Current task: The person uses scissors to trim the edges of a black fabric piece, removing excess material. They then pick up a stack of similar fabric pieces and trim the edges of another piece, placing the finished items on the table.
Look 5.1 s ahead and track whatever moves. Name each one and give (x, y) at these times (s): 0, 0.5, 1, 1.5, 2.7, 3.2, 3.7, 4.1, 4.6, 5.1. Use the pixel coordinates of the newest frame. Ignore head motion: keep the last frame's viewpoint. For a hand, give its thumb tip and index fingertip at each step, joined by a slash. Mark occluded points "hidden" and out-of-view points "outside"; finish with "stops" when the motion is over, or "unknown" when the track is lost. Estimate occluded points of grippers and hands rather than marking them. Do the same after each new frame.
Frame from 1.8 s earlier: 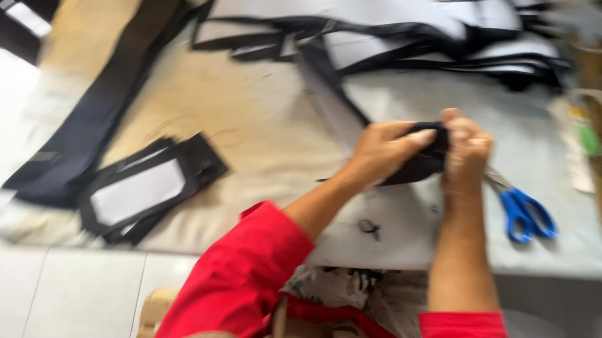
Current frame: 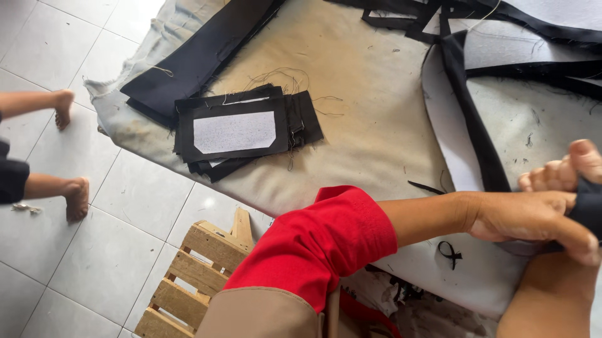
long black fabric collar piece: (494, 202) (478, 186) (490, 180) (493, 175) (484, 174) (480, 174) (504, 180) (522, 173) (528, 180) (467, 141)
left hand: (590, 252)/(595, 251) (589, 214)/(553, 186) outside/(557, 187) (598, 151)/(586, 141) (578, 160)/(564, 153) (555, 166)/(542, 160) (586, 155)/(566, 154) (573, 146)/(599, 120) (562, 167)/(593, 142) (499, 129)/(511, 124)

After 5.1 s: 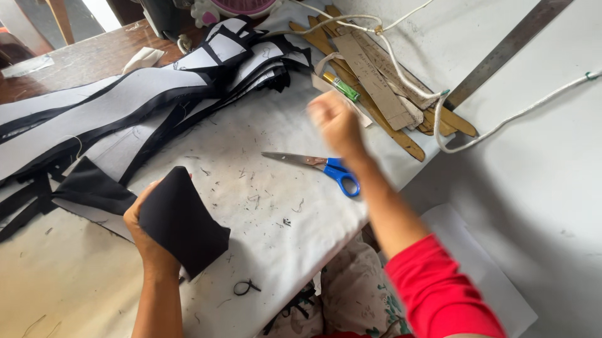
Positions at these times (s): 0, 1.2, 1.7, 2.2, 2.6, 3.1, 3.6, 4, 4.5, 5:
long black fabric collar piece: (169, 225) (180, 227) (181, 226) (185, 245) (199, 245) (195, 253) (148, 252) (161, 247) stops
small thread snips: hidden (401, 74) (401, 77) (406, 82) (363, 132) (263, 205) (296, 220) (313, 241) (314, 249) (314, 253)
pale cardboard strip: (373, 81) (388, 53) (374, 117) stops
brown cardboard strip: (400, 70) (397, 47) (345, 64) stops
left hand: (176, 198)/(177, 189) (200, 206)/(200, 185) (199, 204)/(196, 185) (218, 208)/(219, 189) (238, 212)/(238, 199) (153, 212)/(154, 167) (259, 241)/(256, 223) (276, 253)/(277, 239) (283, 262)/(290, 253) (286, 264)/(289, 259)
right hand: (318, 111)/(312, 109) (417, 84)/(420, 78) (403, 85)/(407, 96) (413, 91)/(426, 76) (346, 141)/(351, 132) (240, 217)/(251, 222) (297, 227)/(287, 221) (313, 247)/(308, 245) (324, 251)/(321, 252) (321, 256)/(334, 262)

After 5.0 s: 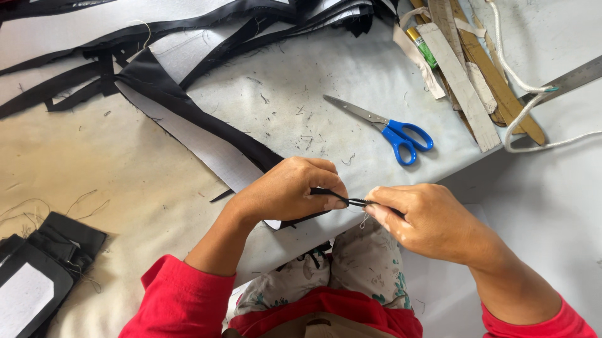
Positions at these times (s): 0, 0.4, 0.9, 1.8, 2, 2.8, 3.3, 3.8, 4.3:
long black fabric collar piece: (229, 155) (229, 154) (231, 155) (232, 146) (239, 145) (254, 129) (279, 125) (287, 127) (289, 134)
small thread snips: (369, 204) (368, 204) (463, 181) (359, 164) (363, 156) (365, 138) (359, 129) (369, 180) (367, 154)
left hand: (344, 206)/(346, 202) (342, 202)/(345, 195) (334, 200)/(336, 191) (329, 153)/(329, 149) (324, 153)/(335, 124) (315, 153)/(332, 130) (326, 144)/(327, 147) (327, 136)/(336, 146) (326, 142)/(304, 117)
right hand: (374, 209)/(386, 218) (358, 205)/(356, 222) (470, 180)/(449, 181) (328, 170)/(333, 161) (332, 160)/(335, 159) (342, 132)/(338, 126) (341, 126)/(341, 110) (339, 167)/(339, 160) (336, 149)/(334, 157)

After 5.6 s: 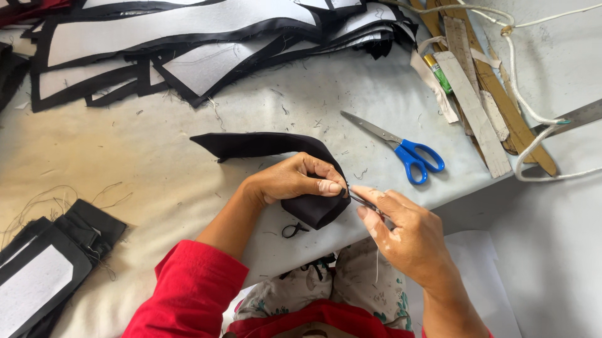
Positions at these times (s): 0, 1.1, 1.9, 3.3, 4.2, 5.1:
long black fabric collar piece: (296, 146) (304, 149) (299, 142) (309, 140) (310, 134) (287, 158)
small thread snips: (370, 205) (371, 209) (367, 203) (385, 201) (437, 113) (437, 113)
left hand: (337, 191)/(343, 193) (340, 198)/(344, 199) (350, 199)/(351, 198) (354, 194)/(356, 188) (346, 163)/(340, 172) (283, 193)/(279, 157)
right hand: (364, 210)/(355, 189) (365, 211)/(362, 193) (372, 198)/(354, 200) (393, 191)/(374, 206) (371, 178)/(347, 167) (306, 213)/(300, 206)

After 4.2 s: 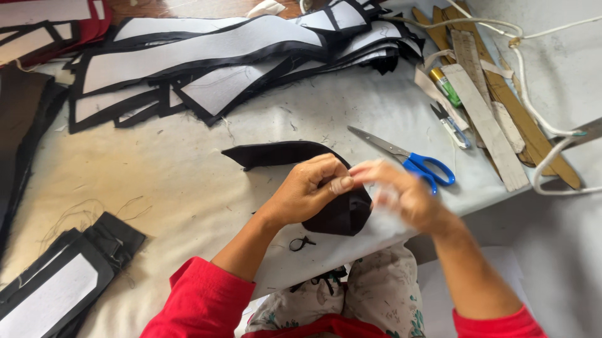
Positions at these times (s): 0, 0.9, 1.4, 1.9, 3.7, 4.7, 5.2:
long black fabric collar piece: (315, 153) (293, 176) (292, 199) (215, 196) hidden outside outside
left hand: (350, 181)/(345, 189) (286, 211)/(283, 176) (200, 166)/(204, 165) (39, 217)/(60, 222) outside outside (73, 276)/(57, 234)
right hand: (374, 195)/(351, 184) (312, 229)/(307, 222) (331, 228)/(318, 206) (348, 160)/(351, 158) (366, 139)/(358, 138) (360, 144)/(351, 145) (357, 142)/(352, 143)

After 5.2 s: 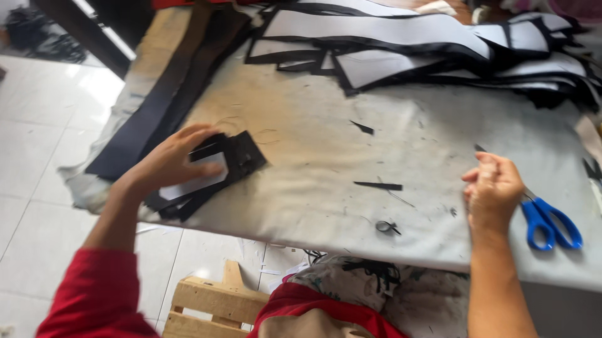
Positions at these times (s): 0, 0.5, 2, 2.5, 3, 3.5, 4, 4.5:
blue-handled scissors: (532, 207) (532, 207) (532, 207) (532, 207) (530, 201) (526, 218) (513, 215) (445, 259)
stack of black and white fabric cuffs: (207, 176) (260, 156) (370, 98) stops
black fabric cuff with white panel: (195, 177) (250, 168) (384, 92) (398, 121) (412, 147) (438, 275) (446, 147) (436, 143)
thin black fabric sliver: (379, 185) (379, 185) (379, 185) (379, 185) (391, 196) hidden hidden hidden
left hand: (219, 163)/(217, 130) (249, 146)/(247, 131) (421, 173)/(426, 174) (398, 130)/(410, 141) (418, 158)/(404, 149) (436, 279)/(432, 286) (445, 156)/(461, 169) (454, 171)/(459, 173)
right hand: (486, 156)/(478, 157) (492, 158)/(479, 156) (431, 95)/(430, 96) (432, 125)/(438, 117) (544, 232)/(556, 219) (545, 249)/(551, 241) (518, 252)/(502, 238) (431, 277)/(421, 272)

